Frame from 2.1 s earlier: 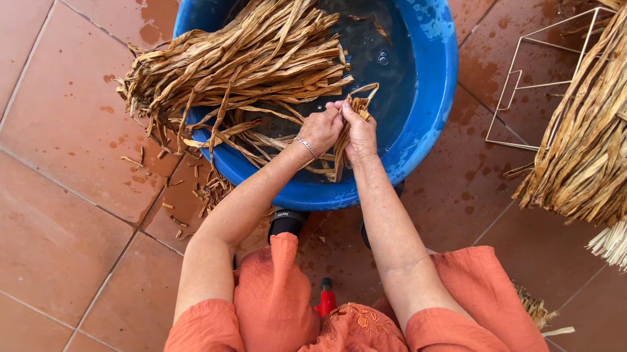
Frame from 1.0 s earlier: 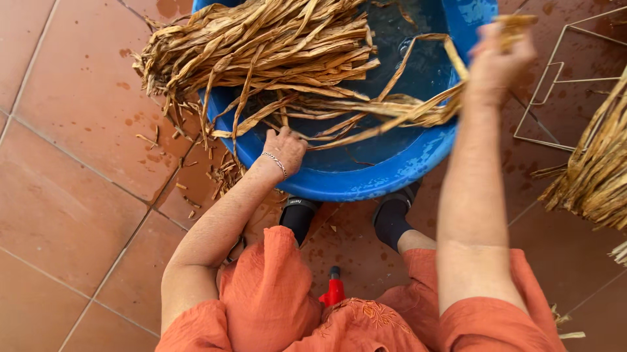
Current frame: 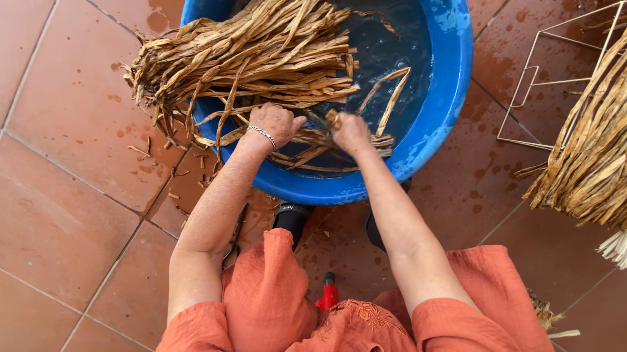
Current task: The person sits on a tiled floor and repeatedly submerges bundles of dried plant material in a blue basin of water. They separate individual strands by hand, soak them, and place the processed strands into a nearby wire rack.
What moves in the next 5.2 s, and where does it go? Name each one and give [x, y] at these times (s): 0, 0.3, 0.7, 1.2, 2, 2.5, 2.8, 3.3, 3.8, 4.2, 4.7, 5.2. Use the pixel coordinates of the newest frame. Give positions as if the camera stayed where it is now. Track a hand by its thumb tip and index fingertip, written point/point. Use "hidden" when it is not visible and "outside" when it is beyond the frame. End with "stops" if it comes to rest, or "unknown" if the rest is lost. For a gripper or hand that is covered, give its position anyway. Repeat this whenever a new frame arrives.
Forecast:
bunch of wet tan plant strands: [343, 147] [343, 157] [347, 148] [349, 147] [367, 123] [398, 109] [408, 102] [403, 106] [344, 151] [346, 147] [341, 157] [355, 158]
left hand: [305, 124]/[286, 125] [295, 139]/[290, 132] [304, 109]/[294, 107] [339, 105]/[342, 99] [347, 131]/[341, 132] [321, 160]/[319, 158] [297, 160]/[294, 161] [285, 148]/[283, 146] [276, 105]/[274, 106] [276, 90]/[276, 89] [306, 156]/[307, 153] [316, 130]/[306, 119]
right hand: [331, 129]/[332, 123] [336, 132]/[336, 124] [349, 101]/[351, 101] [354, 93]/[349, 88] [432, 58]/[425, 63] [517, 54]/[511, 55] [558, 57]/[553, 54] [500, 28]/[498, 34] [329, 135]/[331, 127] [374, 87]/[380, 91] [346, 92]/[337, 92] [365, 96]/[368, 99]

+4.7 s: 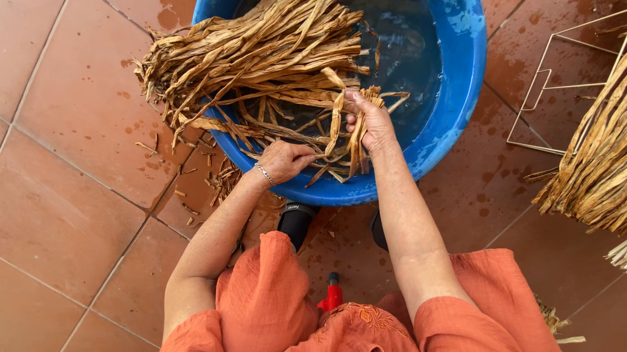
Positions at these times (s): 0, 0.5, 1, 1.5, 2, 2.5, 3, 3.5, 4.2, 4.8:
bunch of wet tan plant strands: [348, 156] [361, 158] [356, 155] [359, 152] [354, 153] [357, 144] [384, 120] [403, 120] [372, 136] [356, 140]
left hand: [313, 155]/[314, 152] [323, 129]/[314, 118] [336, 111]/[340, 103] [338, 121]/[345, 112] [346, 106]/[351, 98] [353, 123]/[351, 130] [341, 151]/[336, 154] [293, 149]/[292, 144] [284, 128]/[283, 127] [354, 104]/[354, 104]
right hand: [355, 92]/[345, 92] [373, 95]/[376, 99] [363, 93]/[363, 91] [360, 96]/[363, 91] [351, 103]/[350, 95] [390, 82]/[382, 86] [488, 45]/[484, 58] [476, 37]/[475, 42] [338, 142]/[337, 133] [370, 94]/[370, 88]

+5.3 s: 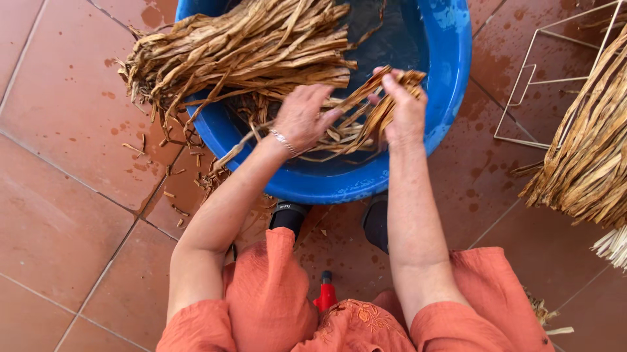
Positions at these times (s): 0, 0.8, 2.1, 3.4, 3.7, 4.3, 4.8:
bunch of wet tan plant strands: [367, 127] [363, 124] [335, 137] [349, 146] [350, 151] [389, 119] [410, 111]
left hand: [335, 116]/[328, 93] [347, 131]/[340, 131] [299, 164]/[313, 147] [357, 109]/[355, 106] [358, 123]/[353, 121] [325, 141]/[321, 143] [278, 144]/[276, 144]
right hand: [390, 77]/[391, 72] [423, 67]/[417, 73] [350, 105]/[358, 97] [364, 99]/[359, 94] [395, 97]/[388, 100] [504, 70]/[494, 75] [552, 65]/[542, 65]

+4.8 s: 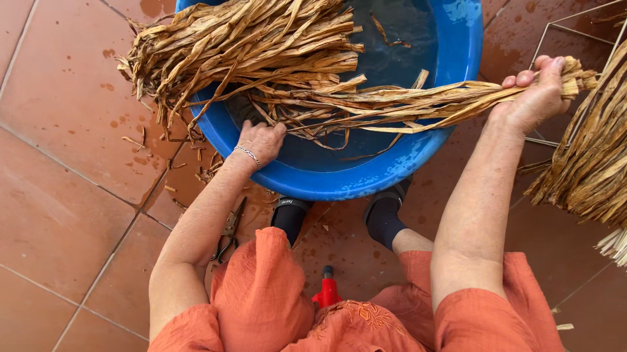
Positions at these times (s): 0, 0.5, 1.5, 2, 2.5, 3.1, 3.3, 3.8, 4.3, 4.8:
bunch of wet tan plant strands: [416, 105] [338, 115] [428, 44] [363, 37] [379, 99] [337, 120] [329, 111] [373, 61] [351, 108] outside
left hand: [280, 137]/[278, 136] [308, 166]/[321, 130] [423, 83]/[429, 56] [339, 85]/[335, 74] [316, 159]/[313, 126] [337, 144]/[334, 88] [348, 135]/[342, 115] [290, 109]/[290, 106] [254, 102]/[255, 85] outside
right hand: [565, 57]/[554, 58] [358, 96]/[370, 84] unknown

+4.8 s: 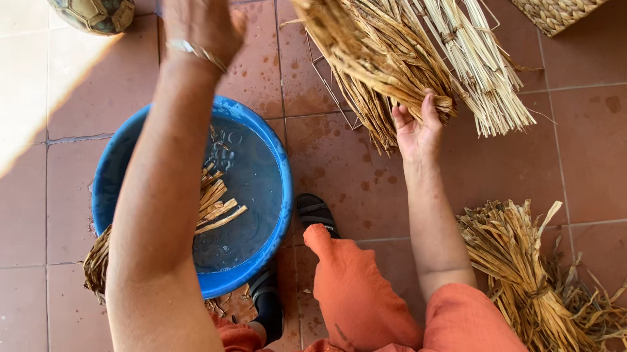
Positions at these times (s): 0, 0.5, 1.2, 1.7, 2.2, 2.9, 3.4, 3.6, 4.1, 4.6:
bunch of wet tan plant strands: [358, 47] [394, 68] [350, 83] stops
thin bunch of a few tan plant strands: hidden hidden hidden hidden hidden [219, 218] [159, 230] [167, 217] [193, 182] [231, 163]
left hand: [240, 32]/outside [228, 209]/[225, 193] [218, 246]/[215, 235] [165, 239]/[160, 233] [170, 236]/[167, 231] [192, 241]/[190, 236] [197, 194]/[198, 188] [193, 176]/[198, 180] [200, 158]/[212, 164] [217, 178]/[224, 180]
right hand: [428, 99]/[424, 93] [438, 112]/[428, 107] [412, 164]/[410, 166] [319, 105]/[314, 107] unknown

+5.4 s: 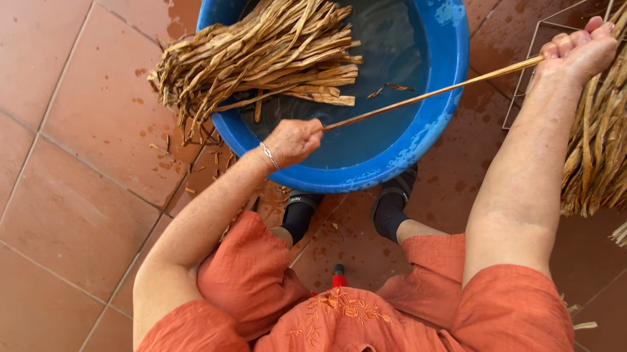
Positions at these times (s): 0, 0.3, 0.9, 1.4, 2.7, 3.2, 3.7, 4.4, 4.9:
thin bunch of a few tan plant strands: [402, 104] [342, 151] [340, 150] [357, 133] [400, 109] [397, 114] [385, 73] [368, 128] [304, 114]
left hand: [315, 133]/[311, 135] [271, 136]/[269, 133] [304, 119]/[309, 103] [385, 73]/[379, 80] [360, 131]/[357, 129] [287, 130]/[286, 126] [265, 106]/[266, 94] [271, 105]/[267, 64] [328, 28]/[336, 7]
right hand: [612, 24]/[597, 15] [412, 69]/[407, 75] [394, 85]/[395, 90] [396, 62]/[382, 55] [542, 49]/[539, 43] [622, 61]/[617, 53] outside outside outside

